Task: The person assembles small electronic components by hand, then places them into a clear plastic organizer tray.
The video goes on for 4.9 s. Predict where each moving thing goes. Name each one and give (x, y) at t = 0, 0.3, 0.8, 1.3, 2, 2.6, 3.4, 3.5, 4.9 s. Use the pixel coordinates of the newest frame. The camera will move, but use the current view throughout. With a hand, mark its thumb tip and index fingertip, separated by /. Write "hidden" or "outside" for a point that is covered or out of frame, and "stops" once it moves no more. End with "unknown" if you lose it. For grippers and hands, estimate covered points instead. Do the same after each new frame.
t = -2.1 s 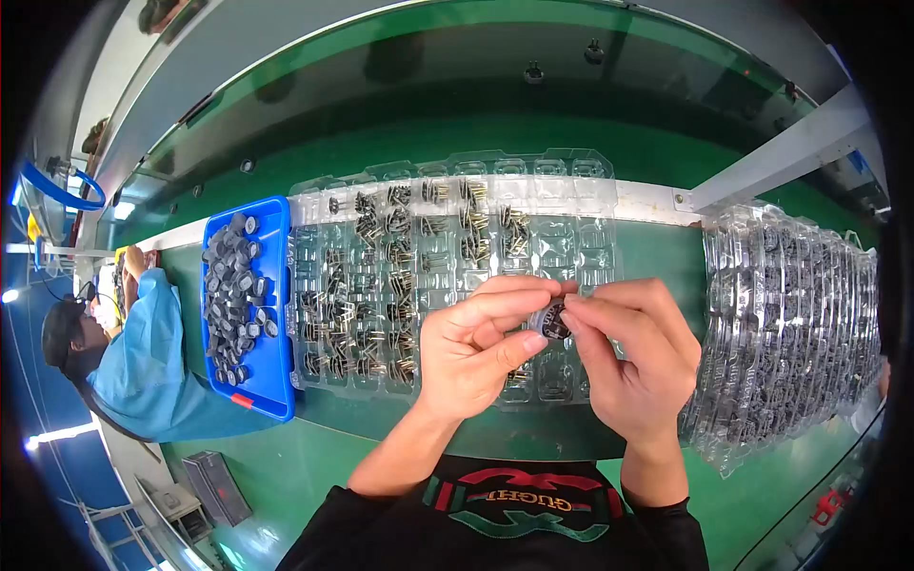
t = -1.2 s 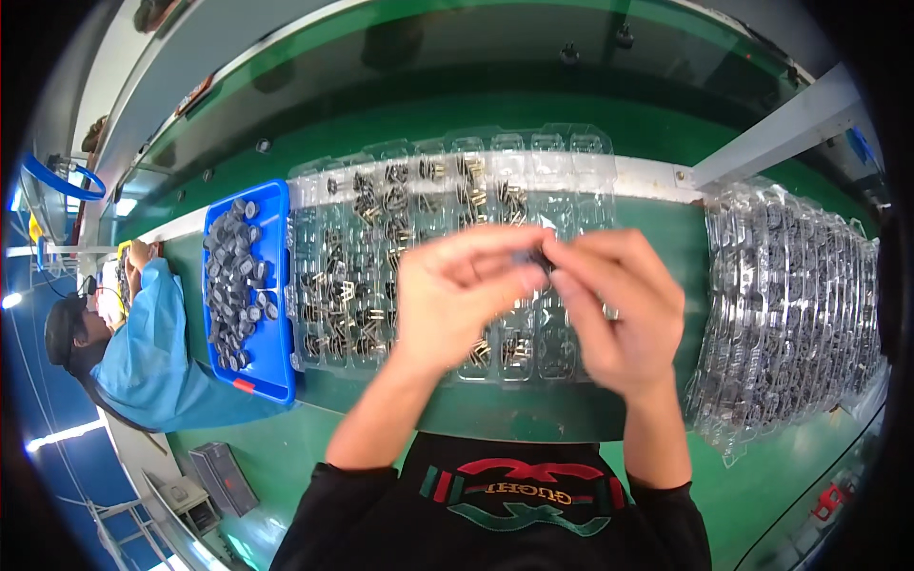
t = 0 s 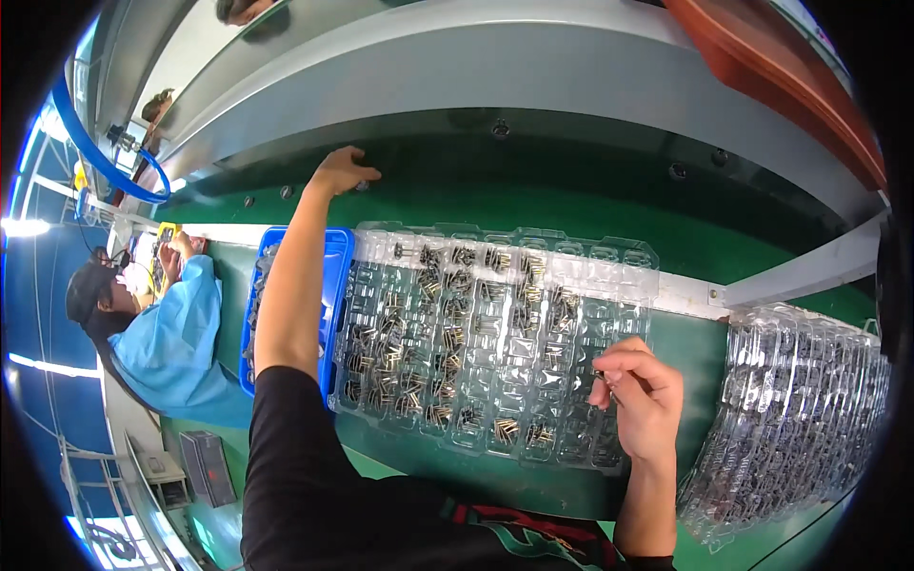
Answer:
round grey plastic cap: (361, 186) (409, 230) (545, 362) (589, 404) (598, 417) (607, 431) (601, 421) (600, 420) (499, 114)
small black insert with metal pins: (606, 377) (608, 374) (613, 383) (611, 377) (618, 393) (599, 409) (587, 390) (587, 390) hidden
left hand: (372, 169)/(363, 167) (372, 182)/(362, 175) (553, 357)/(562, 314) (563, 379)/(586, 356) (569, 411)/(571, 361) (575, 423)/(582, 387) (573, 407)/(584, 370) (574, 404)/(585, 365) (505, 100)/(503, 96)
right hand: (607, 377)/(597, 360) (606, 381)/(598, 362) (609, 387)/(610, 377) (613, 394)/(618, 361) (618, 397)/(630, 381) (606, 404)/(621, 396) (601, 387)/(607, 378) (600, 387)/(605, 377) (563, 381)/(567, 376)

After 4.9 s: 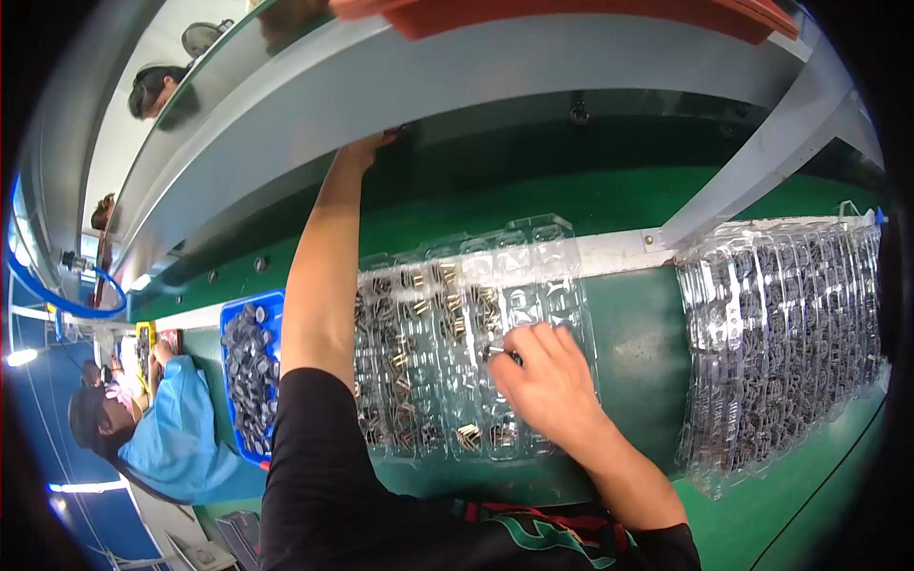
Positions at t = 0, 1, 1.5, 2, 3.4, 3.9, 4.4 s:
round grey plastic cap: (393, 133) (429, 161) stops
round grey plastic cap: hidden (351, 290) (487, 381) (499, 389) (405, 166) (416, 155) (416, 155)
round grey plastic cap: (261, 263) (261, 263) (261, 263) (261, 263) hidden (342, 218) (417, 318)
small black insert with metal pins: (511, 357) (535, 350) (533, 361) (519, 379) hidden hidden hidden
small black insert with metal pins: hidden hidden hidden hidden (501, 434) (522, 394) (530, 391)
left hand: (401, 116)/(400, 112) (387, 269)/(383, 233) (503, 375)/(500, 336) (513, 405)/(502, 357) (407, 140)/(403, 139) (358, 231)/(350, 215) (445, 320)/(441, 283)
right hand: (511, 373)/(513, 368) (538, 364)/(539, 348) (538, 367)/(537, 351) (532, 376)/(537, 370) (520, 429)/(516, 428) (540, 382)/(513, 380) (531, 382)/(527, 369)

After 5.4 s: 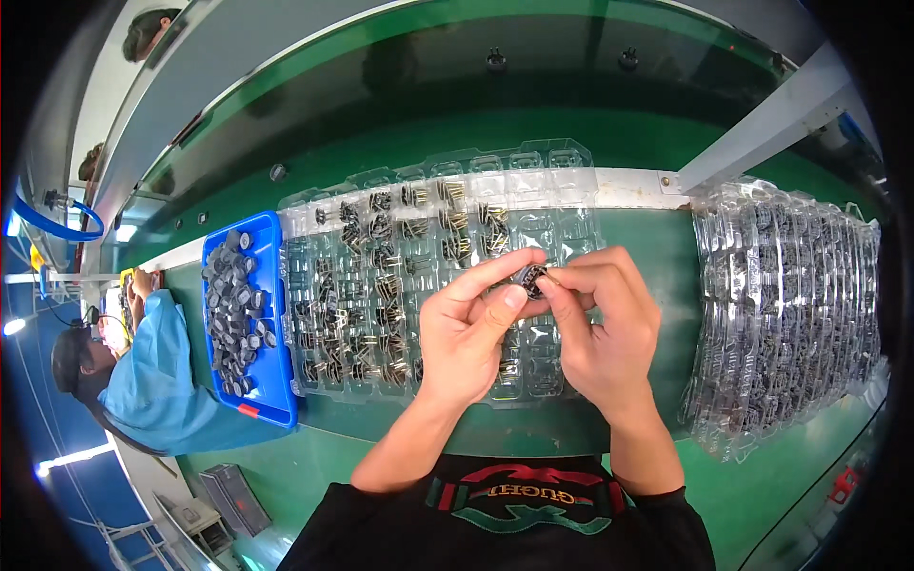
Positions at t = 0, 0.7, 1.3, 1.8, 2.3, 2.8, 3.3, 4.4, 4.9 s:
round grey plastic cap: (528, 280) (556, 294) (497, 219) (446, 138) (405, 80) stops
round grey plastic cap: (277, 173) (277, 173) (277, 173) (310, 156) (330, 147) (477, 301) (521, 330) (381, 66) (388, 56)
round grey plastic cap: hidden hidden hidden hidden (225, 210) (225, 210) (225, 210) (225, 210) (262, 184)
small black insert with metal pins: hidden hidden hidden (519, 377) (538, 338) (518, 306) (536, 326) hidden hidden
left hand: (518, 292)/(526, 251) (522, 313)/(524, 263) (483, 214)/(482, 176) (389, 69)/(387, 71) (339, 154)/(328, 137) (494, 325)/(505, 266) (529, 352)/(545, 292) (398, 68)/(389, 70) (286, 191)/(275, 176)
right hand: (549, 283)/(560, 275) (569, 288)/(580, 282) (538, 294)/(539, 275) (521, 373)/(527, 367) (542, 345)/(537, 320) (525, 316)/(530, 296) (536, 323)/(542, 308) (503, 389)/(515, 375) (536, 391)/(542, 377)

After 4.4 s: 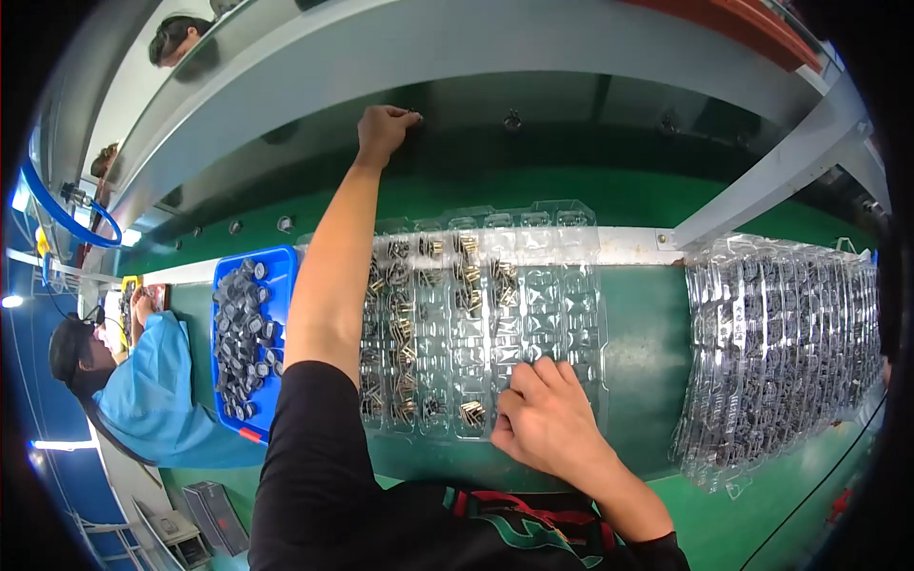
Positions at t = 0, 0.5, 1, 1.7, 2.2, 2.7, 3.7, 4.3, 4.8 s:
clear plastic tray full of metal parts: hidden hidden hidden hidden hidden hidden (770, 333) (770, 333) (744, 339)
round grey plastic cap: (286, 224) (300, 216) (440, 304) (536, 379) (529, 371) (473, 339) (463, 328) hidden hidden
small black insert with metal pins: hidden (534, 423) (514, 378) (542, 376) hidden hidden hidden hidden hidden
left hand: (420, 115)/(411, 115) (305, 223)/(294, 207) (434, 320)/(431, 281) (535, 403)/(536, 354) (532, 390)/(533, 348) (467, 348)/(468, 320) (456, 319)/(464, 300) (484, 88)/(476, 85) (679, 348)/(657, 299)
right hand: (505, 425)/(517, 413) (537, 426)/(543, 414) (514, 390)/(516, 364) (543, 383)/(549, 372) (537, 373)/(542, 363) (539, 368)/(524, 341) (699, 397)/(734, 367) (714, 416)/(739, 410) (676, 438)/(716, 417)

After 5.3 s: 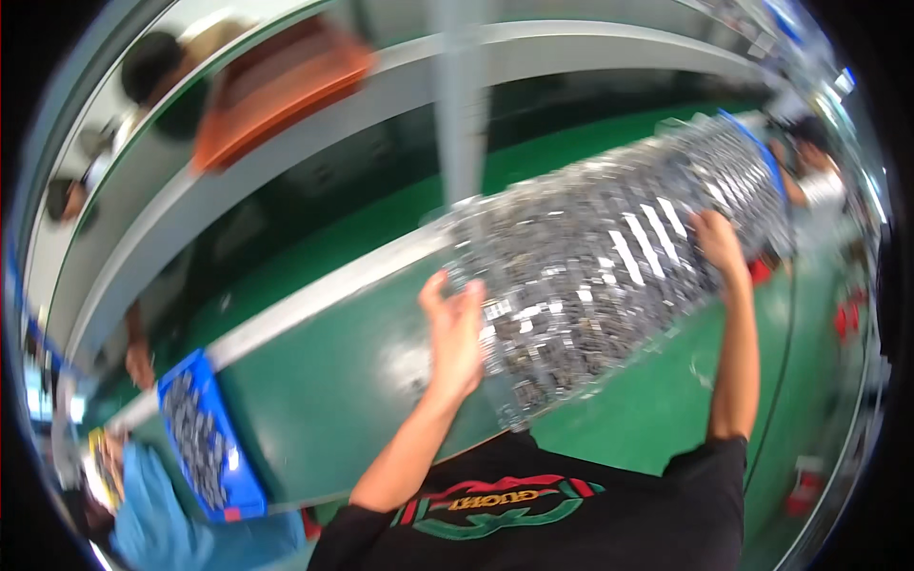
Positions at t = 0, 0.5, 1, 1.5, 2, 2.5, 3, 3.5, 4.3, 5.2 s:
clear plastic tray full of metal parts: (586, 293) (497, 350) (368, 411) (355, 392) (355, 384) stops
round grey plastic cap: hidden (244, 290) (244, 290) (244, 290) (266, 273) (297, 341) (336, 371) (334, 366) (323, 213) (337, 194)
round grey plastic cap: hidden hidden hidden (188, 316) (188, 316) (188, 316) (188, 316) (188, 316) (188, 316) (266, 346)
small black insert with metal pins: hidden hidden hidden hidden hidden (368, 345) (363, 369) hidden hidden hidden
left hand: (472, 285)/(442, 272) (342, 370)/(323, 348) (273, 438)/(259, 422) (256, 405)/(246, 397) (277, 276)/(267, 261) (324, 357)/(315, 318) (363, 388)/(362, 345) (362, 380)/(359, 342) (312, 215)/(305, 210) (332, 348)/(317, 315)
right hand: (689, 218)/(697, 230) (666, 265)/(669, 276) (498, 335)/(508, 332) (473, 298)/(472, 286) (472, 302)/(470, 299) (375, 340)/(356, 333) (370, 367)/(358, 357) (371, 363)/(355, 352) (469, 288)/(474, 285) (426, 318)/(417, 300)

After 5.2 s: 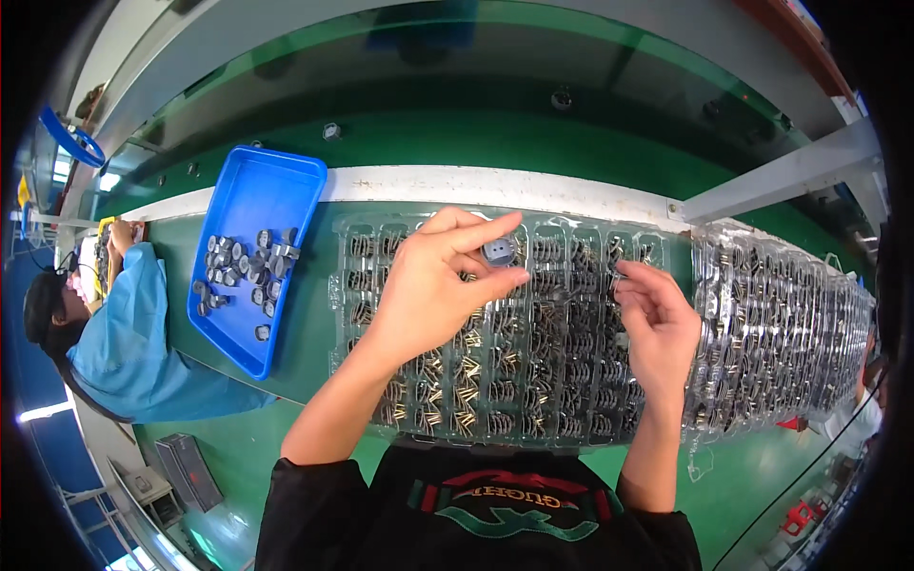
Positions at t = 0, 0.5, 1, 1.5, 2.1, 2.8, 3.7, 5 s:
round grey plastic cap: (498, 251) (576, 314) (576, 317) (596, 341) (553, 171) (583, 78) stops
round grey plastic cap: (331, 131) (331, 131) (331, 131) (331, 131) (331, 131) (331, 131) (559, 301) (530, 147)
small black insert with metal pins: (618, 271) (608, 309) (584, 309) (573, 324) hidden hidden hidden hidden
small black insert with metal pins: hidden hidden hidden hidden hidden (664, 313) (576, 311) hidden
left hand: (516, 272)/(517, 220) (539, 298)/(558, 276) (517, 293)/(555, 269) (542, 330)/(563, 291) (509, 178)/(515, 156) (448, 118)/(441, 103) (531, 298)/(548, 266) (530, 151)/(533, 134)
right hand: (623, 296)/(629, 272) (604, 339)/(616, 273) (593, 317)/(601, 302) (582, 324)/(595, 313) (667, 293)/(674, 286) (662, 304)/(674, 314) (583, 323)/(610, 293) (657, 300)/(661, 293)

